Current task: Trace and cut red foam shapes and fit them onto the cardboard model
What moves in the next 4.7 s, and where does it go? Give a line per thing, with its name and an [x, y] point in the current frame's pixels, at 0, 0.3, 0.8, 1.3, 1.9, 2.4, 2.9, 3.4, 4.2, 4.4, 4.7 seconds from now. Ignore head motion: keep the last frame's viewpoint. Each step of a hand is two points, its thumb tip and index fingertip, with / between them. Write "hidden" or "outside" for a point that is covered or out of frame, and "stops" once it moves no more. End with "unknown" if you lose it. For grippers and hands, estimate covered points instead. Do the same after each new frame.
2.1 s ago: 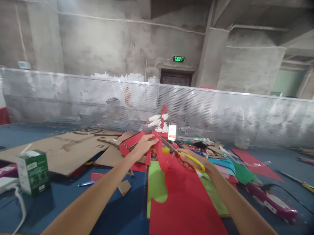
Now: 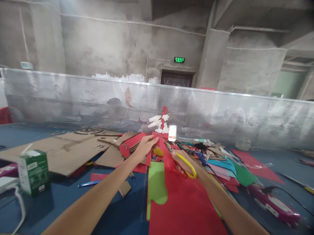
scissors with yellow and red handles: [178, 159] [177, 154] [175, 165] [179, 168] stops
large red foam sheet: [183, 197] [182, 198] [184, 205] stops
red foam strip cutout: [162, 146] [162, 144] [164, 142] [170, 140] [172, 142] [172, 141] [173, 146] [184, 156] [183, 158] [181, 157] [182, 154]
red box model with cardboard upright: [130, 144] [130, 144] [130, 144] [130, 144] [130, 144] [130, 144] [130, 144] [130, 144] [134, 144] [134, 143] [140, 147]
left hand: [160, 138]/[157, 144] [161, 139]/[158, 145] [160, 138]/[154, 136] [158, 139]/[154, 139] [157, 139]/[154, 139] [154, 138]/[151, 140] [156, 140]/[154, 144] [131, 132]/[130, 131] [126, 138]/[121, 135] [125, 140]/[119, 132] unknown
right hand: [171, 152]/[176, 161] [170, 150]/[173, 157] [177, 167]/[174, 164] [177, 154]/[176, 151] [186, 143]/[186, 142] [191, 140]/[191, 140] [190, 140]/[191, 140] [193, 138]/[193, 139] [184, 144]/[183, 145] [182, 147]/[181, 145] [182, 148]/[182, 145]

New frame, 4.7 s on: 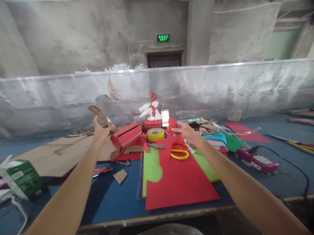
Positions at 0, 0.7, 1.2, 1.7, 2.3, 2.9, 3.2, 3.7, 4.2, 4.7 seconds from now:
red foam strip cutout: [171, 136] [183, 128] [170, 126] [150, 120] [150, 121] [151, 121] [151, 121] [151, 121] [152, 121] [150, 113]
red box model with cardboard upright: [128, 137] [155, 150] [153, 153] [152, 156] [152, 157] [152, 157] [152, 158] [153, 158] [154, 158] [142, 154]
right hand: [171, 130]/[170, 128] [179, 118]/[179, 119] [165, 119]/[165, 117] [150, 109]/[152, 106] [149, 107]/[151, 105] [149, 104]/[151, 104] [149, 104]/[151, 104] [149, 104]/[152, 103] [150, 104]/[152, 102] [153, 96]/[155, 94]

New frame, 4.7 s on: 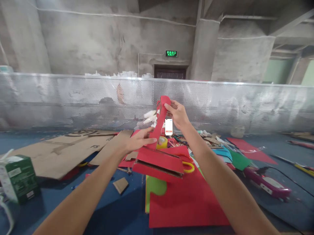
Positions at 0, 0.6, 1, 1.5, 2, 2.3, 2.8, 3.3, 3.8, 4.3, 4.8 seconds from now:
red foam strip cutout: [160, 121] [154, 132] hidden hidden hidden hidden hidden hidden hidden hidden hidden
red box model with cardboard upright: [158, 162] [127, 142] [125, 148] [128, 150] [132, 158] [127, 151] [127, 149] [117, 146] [119, 144] [118, 144] [115, 153]
right hand: [165, 104]/[167, 102] [175, 131]/[175, 127] [175, 152]/[170, 148] [171, 164]/[166, 161] [172, 164]/[166, 160] [172, 165]/[168, 157] [171, 159]/[169, 153] [170, 149]/[167, 144] [169, 153]/[167, 151] [169, 154]/[166, 152] [170, 151]/[167, 152]

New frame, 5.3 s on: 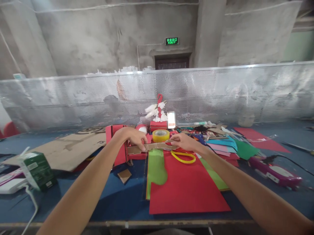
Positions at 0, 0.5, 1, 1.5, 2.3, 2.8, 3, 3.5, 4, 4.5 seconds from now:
red box model with cardboard upright: [118, 147] [116, 141] [116, 140] [117, 139] [114, 138] [109, 138] stops
left hand: [144, 152]/[145, 148] [156, 148]/[154, 146] [167, 149]/[167, 147] [166, 148]/[166, 145] [163, 143]/[168, 137] [159, 134]/[162, 131] stops
right hand: [170, 143]/[168, 144] [170, 143]/[168, 143] [170, 143]/[168, 143] [170, 142]/[170, 142] [174, 136]/[173, 136] [192, 126]/[191, 127] [184, 138]/[182, 137] [182, 138]/[183, 138] [168, 151]/[169, 141] [172, 147]/[170, 138]

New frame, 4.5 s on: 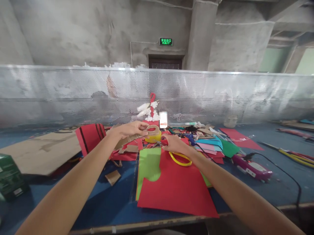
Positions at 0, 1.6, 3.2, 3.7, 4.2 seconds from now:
large red foam sheet: [175, 183] [151, 183] hidden [151, 194] [149, 182]
right hand: [163, 147]/[161, 138] [171, 142]/[165, 140] unknown

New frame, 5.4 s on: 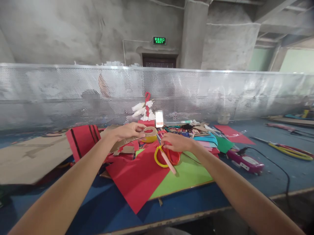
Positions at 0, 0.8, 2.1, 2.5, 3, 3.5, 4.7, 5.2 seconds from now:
red box model with cardboard upright: [86, 141] [86, 142] [90, 142] stops
pink pen: [168, 163] [169, 189] [161, 136] [157, 138] [157, 138] [157, 139] [161, 134] [161, 137]
left hand: [148, 136]/[151, 133] [148, 138]/[150, 134] [149, 143]/[152, 141] [150, 143]/[152, 142] [149, 143]/[151, 142] [149, 143]/[152, 142] [148, 144]/[151, 143] [149, 145]/[156, 140]
right hand: [164, 146]/[163, 147] [160, 196]/[160, 182] [156, 138]/[152, 140] [154, 141]/[149, 140] [153, 140]/[151, 139] [154, 141]/[150, 141] [161, 135]/[159, 137] [160, 138]/[160, 139]

